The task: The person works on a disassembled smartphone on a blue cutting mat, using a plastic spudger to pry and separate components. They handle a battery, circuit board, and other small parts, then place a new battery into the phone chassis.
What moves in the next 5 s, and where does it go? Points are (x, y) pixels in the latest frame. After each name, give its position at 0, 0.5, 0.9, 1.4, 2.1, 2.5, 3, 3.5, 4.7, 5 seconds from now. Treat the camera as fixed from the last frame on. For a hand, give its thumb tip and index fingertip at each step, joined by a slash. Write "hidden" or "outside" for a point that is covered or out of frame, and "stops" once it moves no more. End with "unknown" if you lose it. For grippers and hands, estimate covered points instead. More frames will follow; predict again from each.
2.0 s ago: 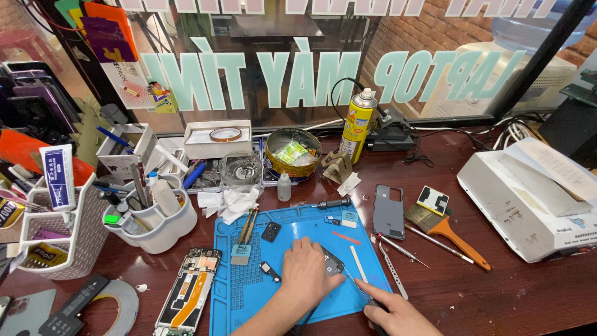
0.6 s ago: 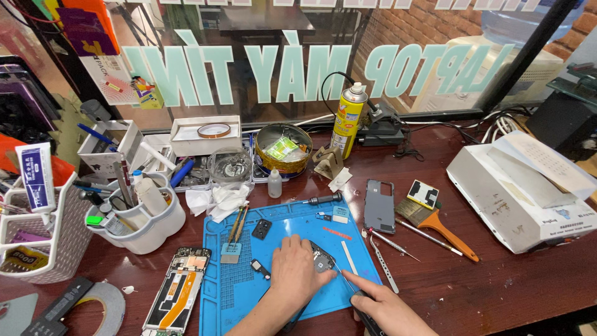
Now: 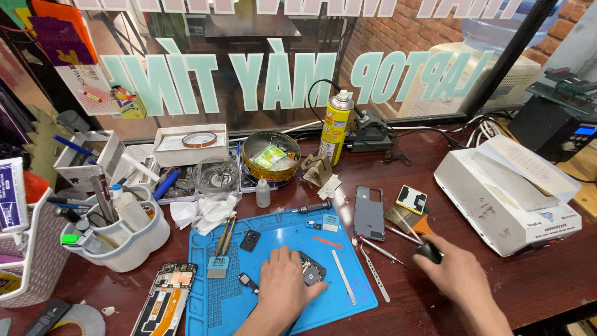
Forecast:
black electric rotary tool: (429, 251) (443, 227) (465, 235) stops
slim silver scraper tool: (406, 236) (406, 236) (404, 237) (370, 252) (334, 280) hidden hidden hidden hidden hidden
black phone midframe: (309, 273) (308, 272) (309, 273) (282, 281) (309, 271) (310, 273) stops
left hand: (323, 291)/(295, 269) (322, 292)/(295, 267) (323, 290)/(295, 266) (345, 278)/(347, 277) (328, 284)/(295, 259) (326, 290)/(296, 265) (326, 292)/(296, 267) stops
right hand: (417, 260)/(428, 238) (434, 229)/(444, 214) (406, 240)/(410, 236) (383, 243)/(374, 243) (339, 284)/(328, 263) (341, 282)/(332, 269) (342, 281)/(334, 272) (338, 280)/(329, 265) (327, 269)/(320, 259) (327, 270)/(319, 260)

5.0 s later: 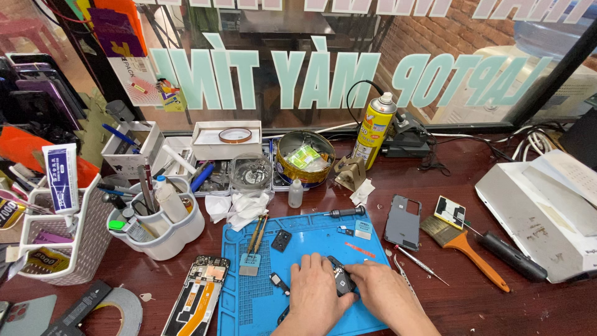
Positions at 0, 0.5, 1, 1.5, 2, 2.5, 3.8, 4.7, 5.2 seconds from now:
slim silver scraper tool: hidden hidden hidden hidden (408, 255) (428, 271) (424, 265) hidden hidden
small white cleaning wipe: (362, 192) (362, 192) (362, 192) (362, 192) (362, 192) (362, 192) (362, 192) (364, 188) (382, 100)
left hand: (353, 303)/(325, 272) (352, 299)/(326, 270) (348, 297)/(327, 271) (349, 294)/(326, 272) (354, 303)/(323, 269) (356, 290)/(335, 259) (256, 245)/(249, 247) (351, 198)/(352, 188) (394, 127)/(369, 106)
right hand: (355, 277)/(345, 266) (361, 289)/(348, 265) (349, 273)/(342, 262) (349, 272)/(343, 263) (394, 262)/(393, 251) (425, 271)/(431, 267) (397, 268)/(399, 256) (363, 184)/(366, 183) (388, 100)/(384, 93)

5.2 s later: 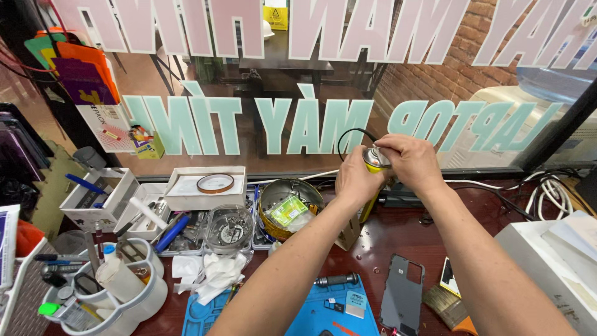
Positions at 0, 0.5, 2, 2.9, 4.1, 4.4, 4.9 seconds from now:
small white cleaning wipe: (378, 149) (378, 147) outside (333, 334) outside outside outside
left hand: (392, 176)/(365, 151) (355, 258)/(350, 251) outside/(316, 335) outside/(318, 333) outside stops
right hand: (384, 148)/(380, 140) (382, 146)/(381, 140) (348, 334)/(349, 328) (337, 323)/(338, 318) outside outside outside

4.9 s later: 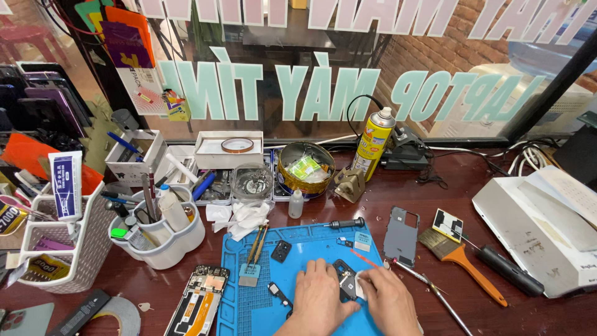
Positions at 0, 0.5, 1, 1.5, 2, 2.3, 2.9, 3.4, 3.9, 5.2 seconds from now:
black phone midframe: (344, 284) (340, 284) (330, 305) (344, 289) (344, 287) (350, 289) (363, 278) (355, 278) (336, 279) (342, 286)
small white cleaning wipe: (361, 287) (375, 287) (373, 313) (407, 282) (384, 259) (386, 207) (380, 114) (381, 116) (379, 146) (335, 268)
left hand: (358, 310)/(329, 275) (354, 286)/(320, 255) (330, 291)/(352, 286) (313, 302)/(313, 272) (320, 307)/(318, 268) (346, 298)/(338, 260) (351, 279)/(351, 256) (343, 276)/(341, 255) (316, 275)/(326, 257) (322, 309)/(314, 293)
right hand: (361, 284)/(362, 277) (376, 281)/(379, 276) (377, 307)/(375, 295) (406, 275)/(408, 270) (387, 256)/(383, 246) (391, 205)/(389, 194) (387, 115)/(384, 110) (386, 116)/(384, 112) (386, 143)/(384, 136) (331, 264)/(329, 260)

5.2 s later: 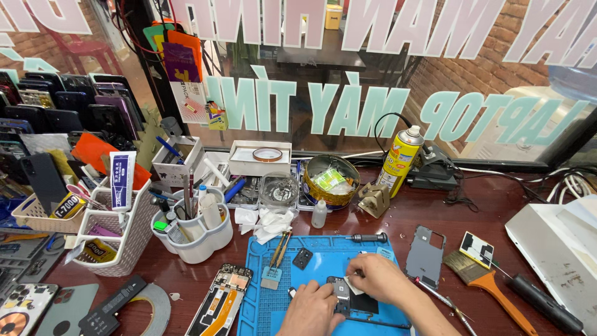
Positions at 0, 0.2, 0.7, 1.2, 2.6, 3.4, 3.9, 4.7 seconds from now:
small white cleaning wipe: (354, 283) (339, 281) (335, 282) (340, 283) (358, 285) (372, 288) (353, 285) (402, 292)
left hand: (338, 324)/(330, 306) (337, 326)/(331, 308) (337, 325)/(332, 307) (338, 315)/(332, 305) (336, 292)/(334, 292) (339, 324)/(336, 284) (343, 324)/(339, 262) (338, 320)/(338, 268)
right hand: (349, 278)/(348, 275) (341, 277)/(340, 275) (338, 277)/(338, 274) (340, 278)/(342, 276) (355, 281)/(354, 276) (371, 283)/(370, 280) (354, 279)/(352, 275) (399, 288)/(396, 288)

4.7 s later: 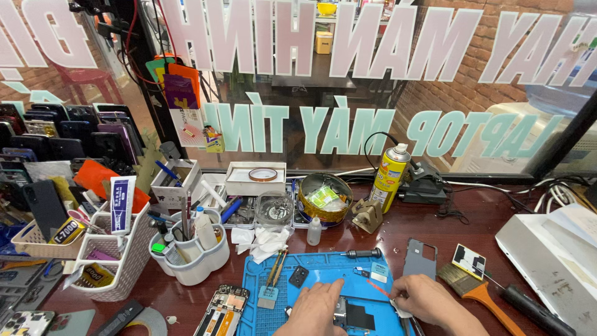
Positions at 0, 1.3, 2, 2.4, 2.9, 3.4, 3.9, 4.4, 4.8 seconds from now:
small white cleaning wipe: (400, 307) (409, 328) (399, 335) outside outside outside outside outside outside
left hand: outside/(336, 285) (333, 335)/(328, 306) outside/(330, 308) outside/(330, 309) outside/(330, 306) outside/(334, 299) outside/(337, 296) outside/(336, 288) outside/(337, 290)
right hand: (397, 303)/(394, 304) (412, 320)/(410, 315) (399, 325)/(398, 321) outside outside/(388, 335) outside/(357, 335) outside/(369, 334) outside/(378, 333) outside/(339, 334)

